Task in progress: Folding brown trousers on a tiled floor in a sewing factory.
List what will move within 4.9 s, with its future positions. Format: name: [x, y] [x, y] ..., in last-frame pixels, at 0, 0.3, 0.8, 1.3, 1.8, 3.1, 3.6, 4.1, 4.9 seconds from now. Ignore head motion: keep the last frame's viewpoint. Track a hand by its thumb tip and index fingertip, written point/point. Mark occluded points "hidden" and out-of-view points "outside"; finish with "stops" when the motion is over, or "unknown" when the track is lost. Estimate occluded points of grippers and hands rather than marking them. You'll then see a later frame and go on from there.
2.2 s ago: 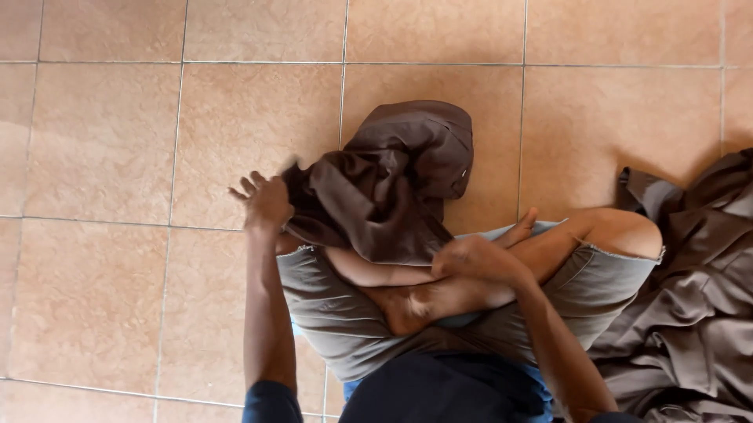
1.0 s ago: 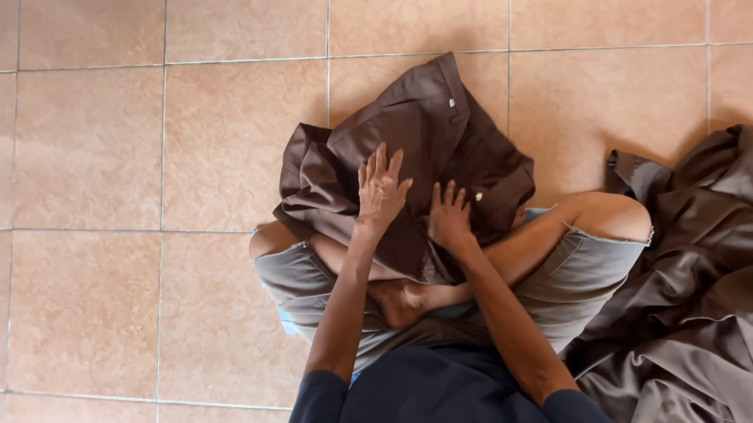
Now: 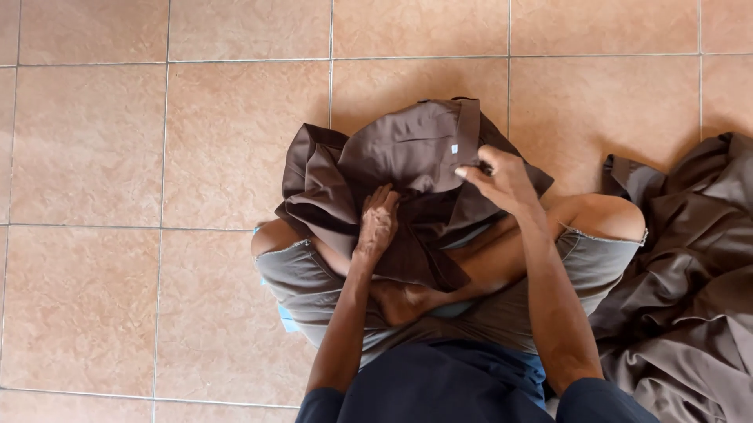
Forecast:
brown trousers: [406, 176] [407, 197] [389, 199] [401, 203] [401, 202] [375, 198] [375, 179] [394, 115] [434, 117]
left hand: [400, 204]/[401, 197] [449, 234]/[416, 175] [436, 231]/[435, 200] [356, 196]/[365, 196] [314, 191]/[324, 192] [431, 181]/[434, 172] [442, 159]/[427, 151] [288, 141]/[283, 139] [269, 174]/[263, 177]
right hand: [461, 177]/[485, 176] [451, 211]/[453, 187] [452, 224]/[438, 208] [475, 182]/[482, 156] [507, 206]/[522, 192] [431, 232]/[422, 207] [336, 260]/[335, 220] [511, 164]/[522, 166] [557, 166]/[555, 162]

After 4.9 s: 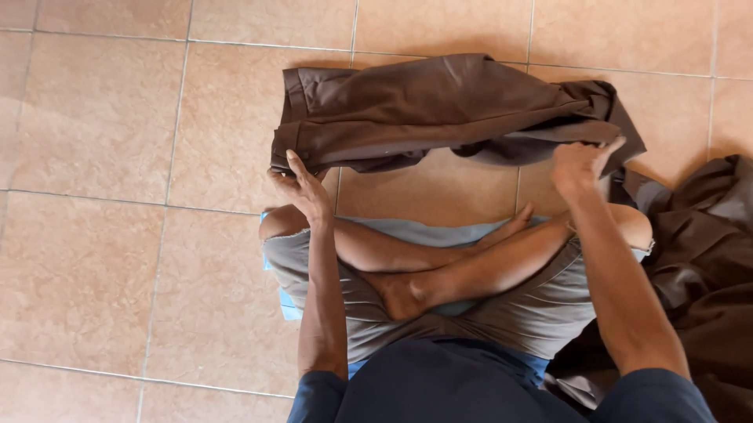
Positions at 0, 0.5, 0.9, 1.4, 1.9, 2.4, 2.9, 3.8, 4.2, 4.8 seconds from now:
brown trousers: [453, 108] [452, 115] [451, 144] [446, 137] [442, 138] [449, 136] [457, 132] [436, 123] [431, 132] [441, 123]
left hand: [288, 151]/[281, 155] [261, 157]/[254, 167] [268, 169]/[259, 171] [262, 166]/[256, 168] [262, 164]/[259, 168] [255, 167]/[249, 177] [255, 170]/[249, 179] [238, 163]/[234, 172] [243, 161]/[239, 170] [240, 156]/[235, 165]
right hand: [569, 167]/[567, 164] [573, 155]/[576, 152] [509, 204]/[511, 180] [500, 159]/[508, 129] [507, 163]/[510, 153] [498, 173]/[510, 142] [517, 145]/[515, 127] [469, 196]/[460, 177] [489, 226]/[495, 224] [463, 208]/[464, 193]

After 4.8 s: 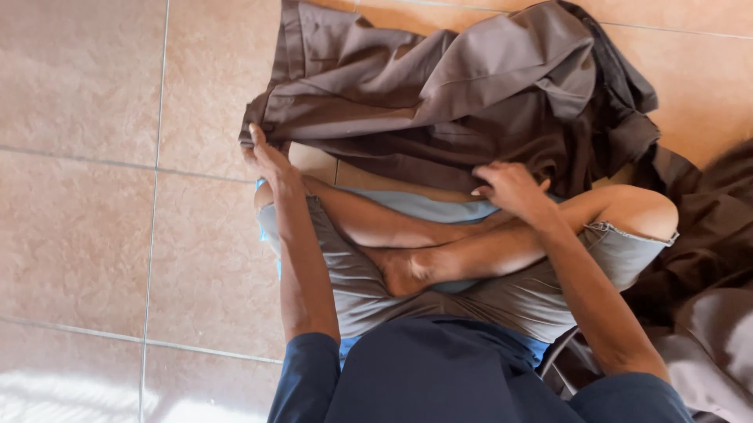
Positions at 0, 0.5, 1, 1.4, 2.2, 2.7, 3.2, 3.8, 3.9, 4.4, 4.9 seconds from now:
brown trousers: [459, 96] [456, 102] [461, 105] [446, 115] [457, 120] [449, 116] [455, 113] [467, 114] [474, 112] [466, 101] [404, 114]
left hand: [248, 123]/[242, 132] [249, 130]/[246, 137] [259, 139]/[265, 139] [266, 142]/[270, 144] [264, 129]/[260, 140] [258, 130]/[253, 139] [259, 130]/[253, 139] [289, 130]/[257, 130] [368, 135]/[330, 116] [406, 105]/[419, 88] [313, 93]/[318, 77]
right hand: [477, 187]/[479, 172] [509, 114]/[515, 87] [517, 122]/[513, 82] [599, 88]/[597, 75] [496, 138]/[495, 139] [494, 185]/[486, 179] [519, 162]/[520, 163] [536, 147]/[526, 152] [530, 139]/[520, 144] [492, 126]/[489, 113] [454, 182]/[458, 149]

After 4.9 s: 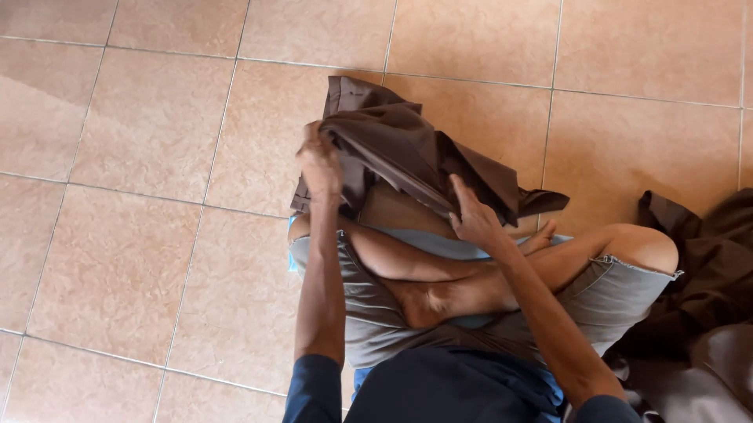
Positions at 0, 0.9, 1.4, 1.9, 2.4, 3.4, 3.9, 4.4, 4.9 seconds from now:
brown trousers: [406, 153] [419, 153] [392, 155] [392, 151] [394, 154] [379, 160] stops
left hand: [324, 135]/[329, 121] [310, 188]/[302, 177] [348, 192]/[339, 166] [380, 198]/[376, 179] [392, 201]/[390, 197] [371, 202]/[356, 174] [411, 214]/[406, 200] [444, 212]/[445, 204] [440, 206]/[444, 204]
right hand: [454, 214]/[457, 184] [457, 219]/[451, 201] [468, 203]/[474, 193] [477, 191]/[488, 181] [505, 185]/[516, 178] [504, 182]/[514, 180] [504, 175]/[512, 172] [510, 174]/[514, 172] [504, 171]/[512, 171]

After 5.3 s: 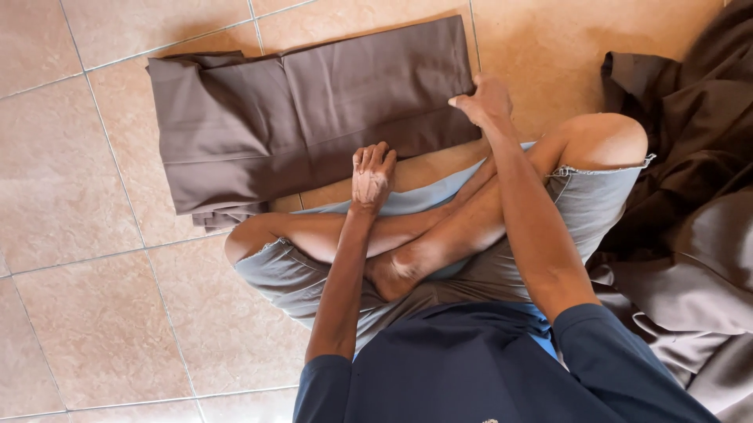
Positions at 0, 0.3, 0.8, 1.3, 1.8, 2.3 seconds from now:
brown trousers: [312, 118] [318, 111] [346, 109] [348, 111] [300, 119] [338, 108]
left hand: [391, 158]/[393, 154] [399, 160]/[394, 145] [389, 160]/[364, 135] [399, 161]/[370, 131] [401, 164]/[385, 162] [404, 178]/[401, 157]
right hand: [456, 101]/[473, 91] [470, 91]/[485, 83] [510, 82]/[517, 78] [514, 85]/[519, 89] [390, 95]/[395, 96] [491, 87]/[503, 82]

